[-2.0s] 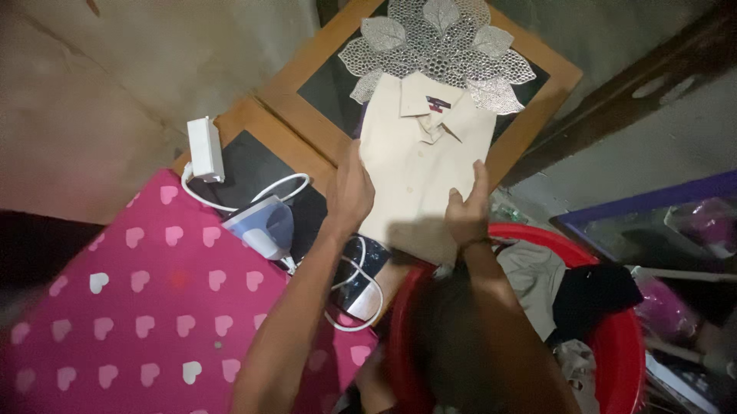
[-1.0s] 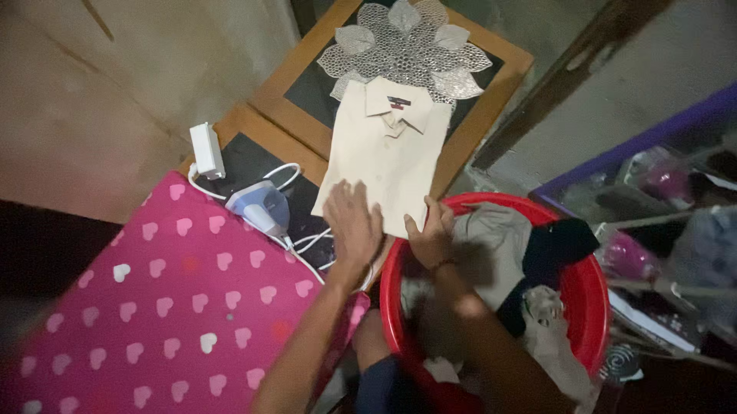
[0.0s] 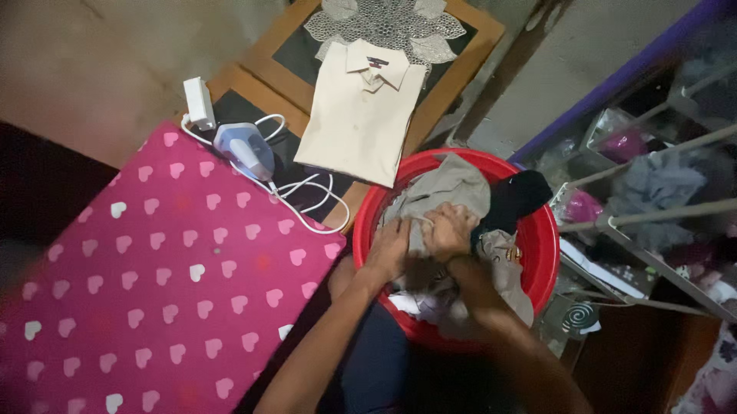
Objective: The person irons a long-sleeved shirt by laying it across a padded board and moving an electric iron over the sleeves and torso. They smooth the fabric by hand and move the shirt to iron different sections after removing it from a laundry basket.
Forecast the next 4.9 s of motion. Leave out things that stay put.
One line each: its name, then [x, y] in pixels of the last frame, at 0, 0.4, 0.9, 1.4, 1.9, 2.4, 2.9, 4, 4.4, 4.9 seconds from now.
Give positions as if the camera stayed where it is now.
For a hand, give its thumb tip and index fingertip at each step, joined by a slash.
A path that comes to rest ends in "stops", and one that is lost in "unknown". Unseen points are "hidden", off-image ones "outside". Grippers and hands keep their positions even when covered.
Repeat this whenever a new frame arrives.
grey long-sleeved shirt: [438, 207] [422, 218] [370, 220] [282, 221] [166, 368] [143, 362] [161, 368] [147, 389] outside [120, 388]
left hand: [414, 254]/[409, 220] [383, 224]/[392, 212] [323, 189]/[335, 180] [300, 246]/[295, 227] [106, 339]/[132, 326] [79, 408]/[87, 408] [119, 383]/[128, 373] [138, 390]/[119, 374] outside [137, 360]/[85, 365]
right hand: [425, 226]/[427, 217] [384, 232]/[399, 189] [373, 216]/[363, 193] [257, 217]/[255, 203] [171, 334]/[175, 314] [187, 293]/[185, 258] [223, 340]/[234, 324] [170, 223]/[159, 216] [141, 245]/[147, 226] [184, 256]/[190, 248]

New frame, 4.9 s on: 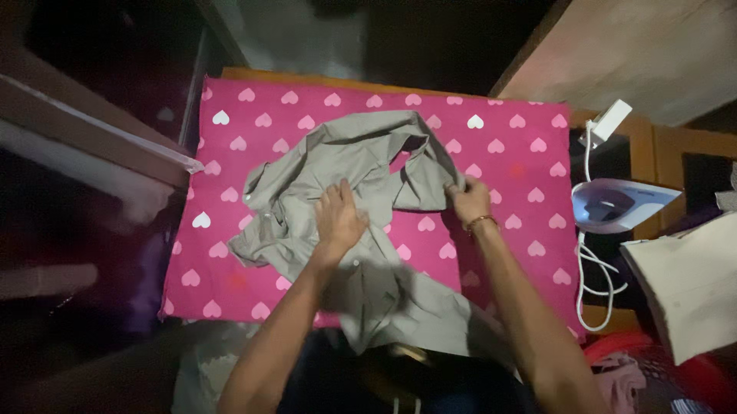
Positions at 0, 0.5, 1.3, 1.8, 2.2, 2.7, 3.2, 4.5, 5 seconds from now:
grey long-sleeved shirt: [346, 219] [328, 243] [332, 240] [314, 231] stops
blue and white electric iron: [618, 205] [618, 205] [618, 205] [618, 205] [618, 205] [618, 205] [618, 205] [635, 198] [584, 220]
left hand: [365, 213]/[344, 179] [282, 256]/[284, 251] [343, 171]/[338, 168] [375, 257]/[371, 218] [351, 259]/[350, 243] [384, 210]/[370, 176] [382, 236]/[363, 189] [621, 239]/[616, 206] [474, 232]/[464, 204]
right hand: [448, 187]/[452, 184] [487, 187]/[498, 200] [520, 228]/[526, 225] [513, 231]/[532, 214] [528, 232]/[543, 217] [449, 217]/[471, 189] [459, 223]/[492, 196] [630, 233]/[624, 219] [582, 219]/[607, 190]

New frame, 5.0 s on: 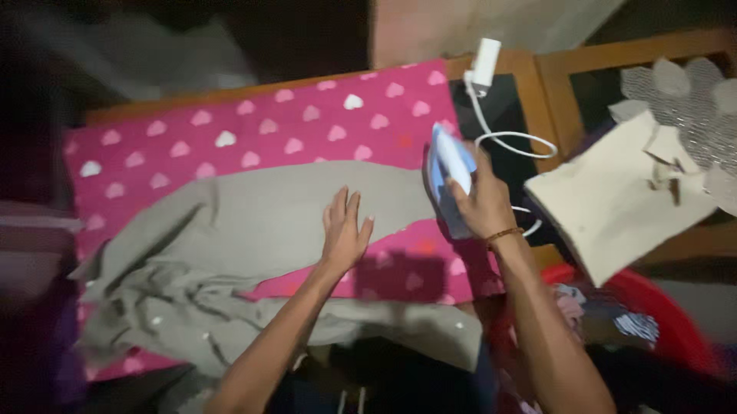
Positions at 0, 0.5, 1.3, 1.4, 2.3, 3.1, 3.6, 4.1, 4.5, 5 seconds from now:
blue and white electric iron: [453, 181] [380, 211] [366, 199] [364, 209] [342, 227] [404, 207] [430, 200] [404, 206] [368, 228] [334, 226]
left hand: [372, 219]/[356, 193] [328, 235]/[308, 206] [327, 235]/[307, 206] [323, 235]/[304, 207] [299, 228]/[280, 203] [358, 222]/[343, 190] [354, 223]/[342, 193] [323, 235]/[312, 206] [304, 239]/[288, 210] [260, 223]/[234, 197]
right hand: [451, 180]/[467, 144] [374, 197]/[370, 179] [356, 177]/[356, 158] [353, 188]/[353, 164] [327, 214]/[327, 191] [399, 191]/[399, 170] [430, 180]/[434, 157] [398, 189]/[400, 165] [356, 212]/[356, 188] [313, 214]/[310, 187]

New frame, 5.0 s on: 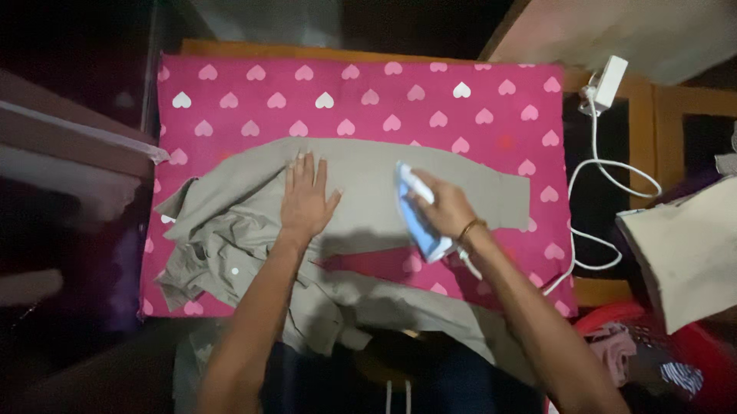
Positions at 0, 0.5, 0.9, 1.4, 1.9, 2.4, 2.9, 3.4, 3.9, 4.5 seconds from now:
blue and white electric iron: [420, 212] [393, 187] [365, 180] [346, 190] [344, 206] [346, 204] [350, 199] [357, 214] [375, 230] [443, 223]
left hand: [341, 190]/[321, 157] [325, 193]/[303, 165] [318, 185]/[305, 163] [311, 184]/[299, 162] [310, 185]/[298, 163] [311, 185]/[300, 161] [322, 208]/[300, 178] [320, 216]/[307, 187] [322, 220]/[309, 191] [378, 218]/[363, 186]
right hand: [410, 195]/[411, 167] [388, 171]/[388, 144] [354, 160]/[356, 137] [340, 172]/[336, 148] [337, 192]/[334, 167] [339, 187]/[335, 161] [344, 185]/[341, 157] [348, 196]/[345, 171] [366, 212]/[364, 190] [443, 203]/[445, 181]

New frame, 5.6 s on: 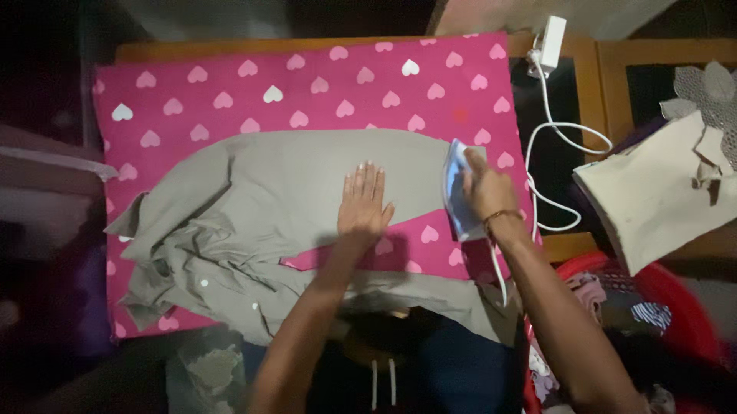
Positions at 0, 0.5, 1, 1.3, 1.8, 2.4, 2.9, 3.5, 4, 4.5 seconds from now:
blue and white electric iron: [463, 192] [445, 198] [401, 190] [399, 176] [362, 170] [303, 171] [294, 173] [297, 171] [306, 211] [312, 241]
left hand: [392, 203]/[379, 168] [383, 206]/[374, 176] [342, 211]/[323, 177] [308, 201]/[282, 169] [296, 199]/[263, 165] [278, 191]/[259, 164] [274, 190]/[263, 167] [264, 190]/[254, 169] [269, 192]/[261, 166] [273, 215]/[250, 190]
right hand: [468, 175]/[467, 153] [444, 181]/[449, 154] [395, 171]/[398, 147] [388, 152]/[393, 130] [353, 150]/[357, 127] [285, 150]/[284, 126] [276, 152]/[275, 126] [281, 150]/[278, 125] [295, 199]/[287, 173] [297, 226]/[288, 199]

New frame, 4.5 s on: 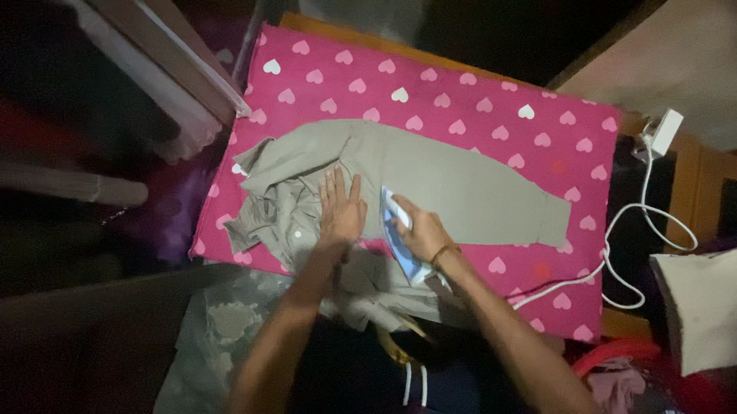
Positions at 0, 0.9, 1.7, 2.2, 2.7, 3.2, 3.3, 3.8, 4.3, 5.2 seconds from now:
blue and white electric iron: [403, 236] [433, 220] [463, 210] [416, 178] [412, 180] [410, 189] [413, 176] [404, 228] [409, 239] [498, 228]
left hand: [364, 199]/[355, 171] [369, 208]/[358, 178] [386, 195]/[374, 164] [377, 176]/[372, 156] [377, 177]/[374, 155] [376, 184]/[373, 157] [376, 185]/[374, 159] [371, 184]/[371, 157] [378, 204]/[375, 171] [449, 224]/[446, 191]
right hand: [395, 217]/[395, 191] [431, 203]/[431, 180] [467, 192]/[474, 169] [411, 153]/[415, 130] [408, 158]/[409, 134] [410, 175]/[409, 152] [410, 155]/[410, 129] [401, 213]/[403, 186] [400, 222]/[402, 194] [507, 213]/[511, 189]

